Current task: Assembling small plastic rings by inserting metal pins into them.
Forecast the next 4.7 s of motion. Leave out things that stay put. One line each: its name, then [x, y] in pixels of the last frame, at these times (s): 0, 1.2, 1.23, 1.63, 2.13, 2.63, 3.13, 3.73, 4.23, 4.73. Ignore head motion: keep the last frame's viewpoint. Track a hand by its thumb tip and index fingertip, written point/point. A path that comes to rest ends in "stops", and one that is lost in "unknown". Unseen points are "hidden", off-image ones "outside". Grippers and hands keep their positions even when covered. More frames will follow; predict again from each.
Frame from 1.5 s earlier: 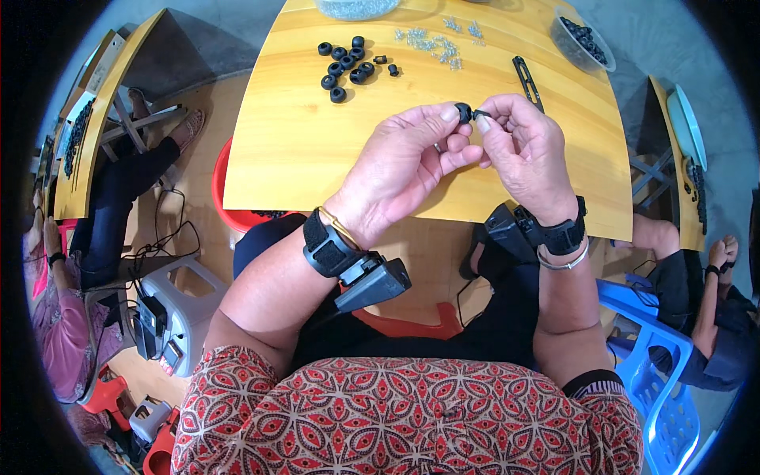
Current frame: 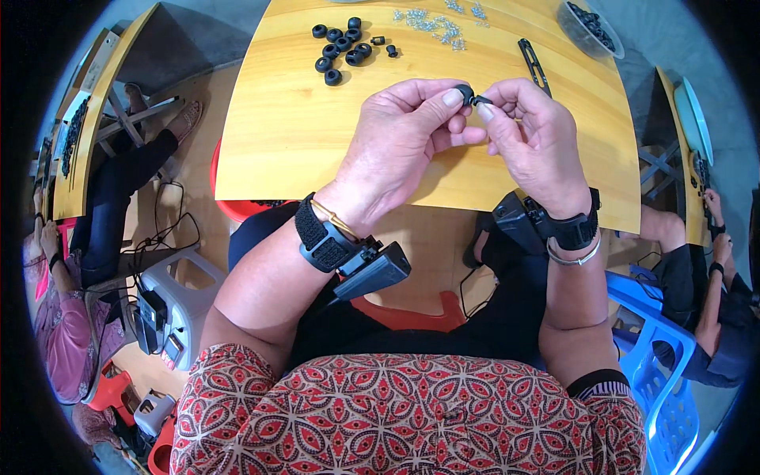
black plastic ring: [464, 94] [469, 100] [469, 100] [470, 101] [477, 107] [472, 105] [474, 116] [486, 112] [477, 112] [504, 110]
small black plastic insert: [482, 101] [483, 109] [483, 109] [483, 111] [488, 121] [486, 115] [488, 127] hidden hidden hidden
left hand: [451, 90]/[470, 91] [455, 99]/[472, 92] [456, 99]/[472, 92] [461, 100]/[476, 92] [466, 102]/[482, 108] [466, 103]/[482, 116] [473, 113]/[483, 133] [472, 103]/[482, 126] [475, 104]/[484, 131] [501, 150]/[486, 85]
right hand: [482, 111]/[486, 103] [485, 112]/[488, 114] [485, 112]/[488, 114] [487, 113]/[488, 117] [484, 127]/[464, 88] [482, 120]/[465, 90] [467, 140]/[459, 102] [475, 129]/[470, 98] [469, 131]/[465, 101] [491, 131]/[489, 100]

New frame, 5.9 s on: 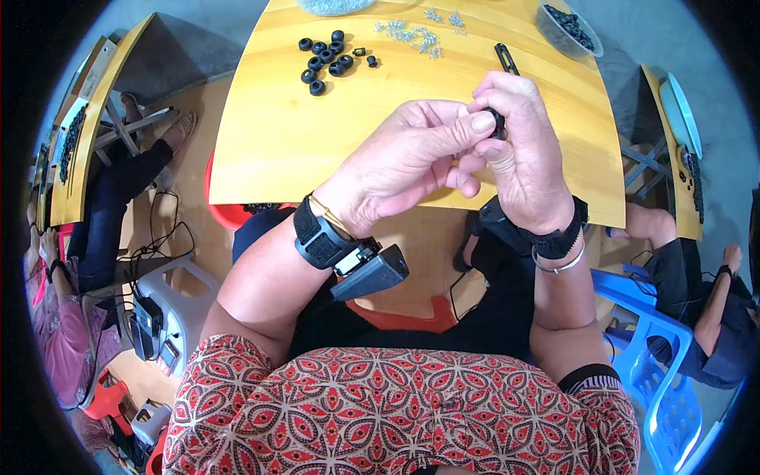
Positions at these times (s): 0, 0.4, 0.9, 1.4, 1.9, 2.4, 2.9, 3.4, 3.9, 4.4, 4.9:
black plastic ring: [494, 122] [484, 123] [491, 138] [482, 158] [493, 105] [474, 95] [482, 113] [587, 27] hidden hidden hidden
small black plastic insert: [359, 51] [359, 51] [359, 51] [359, 51] [359, 51] [359, 51] [359, 51] [359, 51] [359, 51] [359, 51] [388, 38]
left hand: [480, 114]/[495, 136] [474, 114]/[485, 140] [540, 218]/[515, 86] [543, 182]/[512, 152] [476, 96]/[491, 103] [454, 84]/[469, 94] [466, 106]/[481, 119] unknown
right hand: [473, 139]/[481, 101] [464, 141]/[470, 100] [461, 165]/[472, 125] [454, 176]/[459, 157] [496, 109]/[471, 88] [506, 96]/[490, 97] [487, 118]/[487, 108] [587, 29]/[589, 23] [494, 42]/[484, 40] [390, 39]/[392, 33] [392, 34]/[390, 35]

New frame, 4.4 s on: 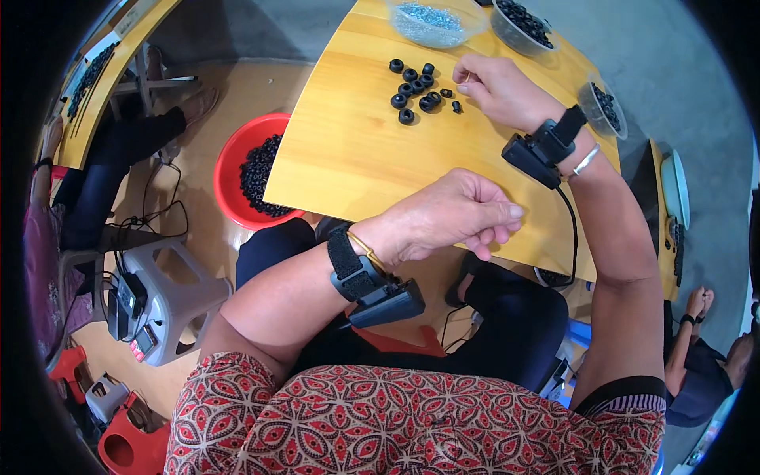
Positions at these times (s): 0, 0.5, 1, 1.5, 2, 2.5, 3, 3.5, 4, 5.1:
black plastic ring: [426, 103] [426, 103] [426, 103] [426, 103] [438, 102] [499, 125] [507, 153] [509, 171] [510, 172] [502, 154]
small black plastic insert: [446, 93] [474, 90] [499, 88] hidden hidden hidden hidden hidden hidden hidden
small metal spring pin: hidden hidden hidden hidden hidden hidden [536, 154] [504, 178] hidden [507, 154]
black plastic ring: [433, 99] [433, 99] [433, 99] [433, 99] [448, 99] [457, 102] stops
left hand: [522, 208]/[514, 228] [522, 215]/[513, 235] [531, 254]/[523, 265] [530, 256]/[523, 267] [530, 254]/[523, 265] [473, 135]/[499, 144] [489, 141]/[513, 150] [490, 157]/[506, 167] [491, 162]/[507, 169] [480, 140]/[495, 150]
right hand: [462, 84]/[464, 79] [468, 82]/[465, 81] [473, 89]/[476, 88] [455, 101]/[462, 87] [441, 106]/[439, 92] [504, 139]/[504, 113] [534, 163]/[536, 147] [517, 179]/[518, 169] [532, 102]/[533, 94] [520, 156]/[524, 149]

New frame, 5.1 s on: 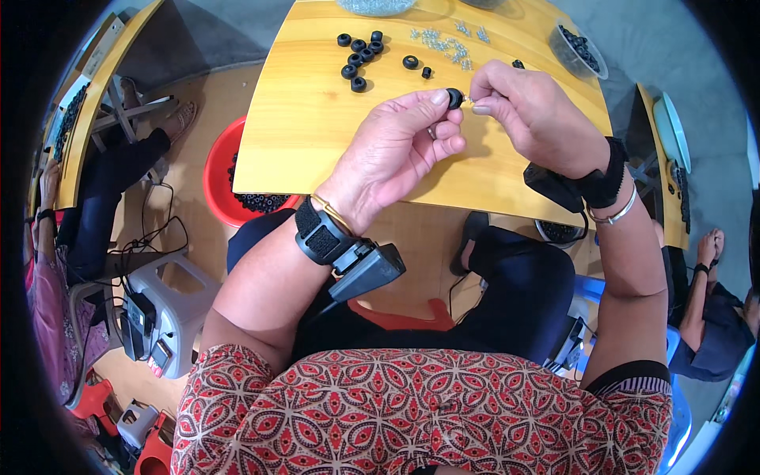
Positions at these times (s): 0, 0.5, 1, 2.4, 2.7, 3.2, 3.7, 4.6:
black plastic ring: [454, 99] [464, 111] [456, 109] [476, 113] [478, 111] [471, 104] [473, 108] [476, 115]
small metal spring pin: [468, 102] [464, 106] [461, 110] [484, 115] [482, 111] [478, 105] hidden hidden
left hand: [436, 93]/[455, 101] [451, 105]/[472, 117] [442, 101]/[469, 105] [469, 108]/[488, 108] [471, 107]/[490, 105] [463, 101]/[482, 100] [465, 105]/[480, 100] [472, 116]/[478, 102]
right hand: [482, 101]/[485, 94] [482, 102]/[488, 94] [532, 102]/[511, 105] [503, 110]/[498, 97] [496, 109]/[491, 99] [500, 113]/[497, 107] [491, 116]/[487, 109] [495, 119]/[496, 119]

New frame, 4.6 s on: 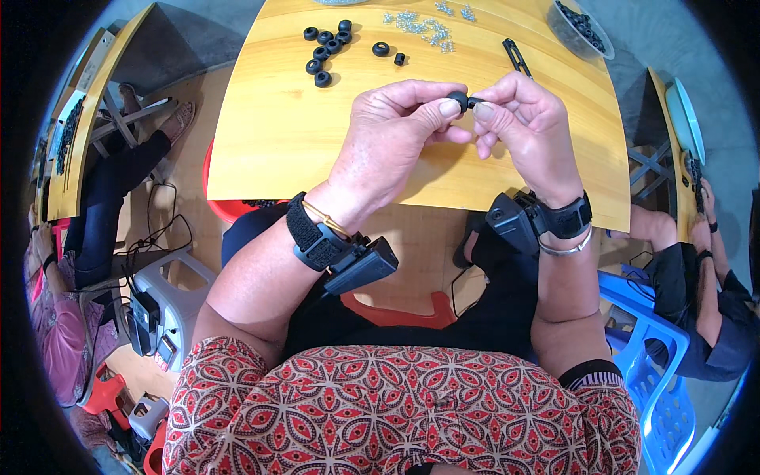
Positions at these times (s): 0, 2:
right hand: [476, 106]/[478, 105] [475, 120]/[481, 123]

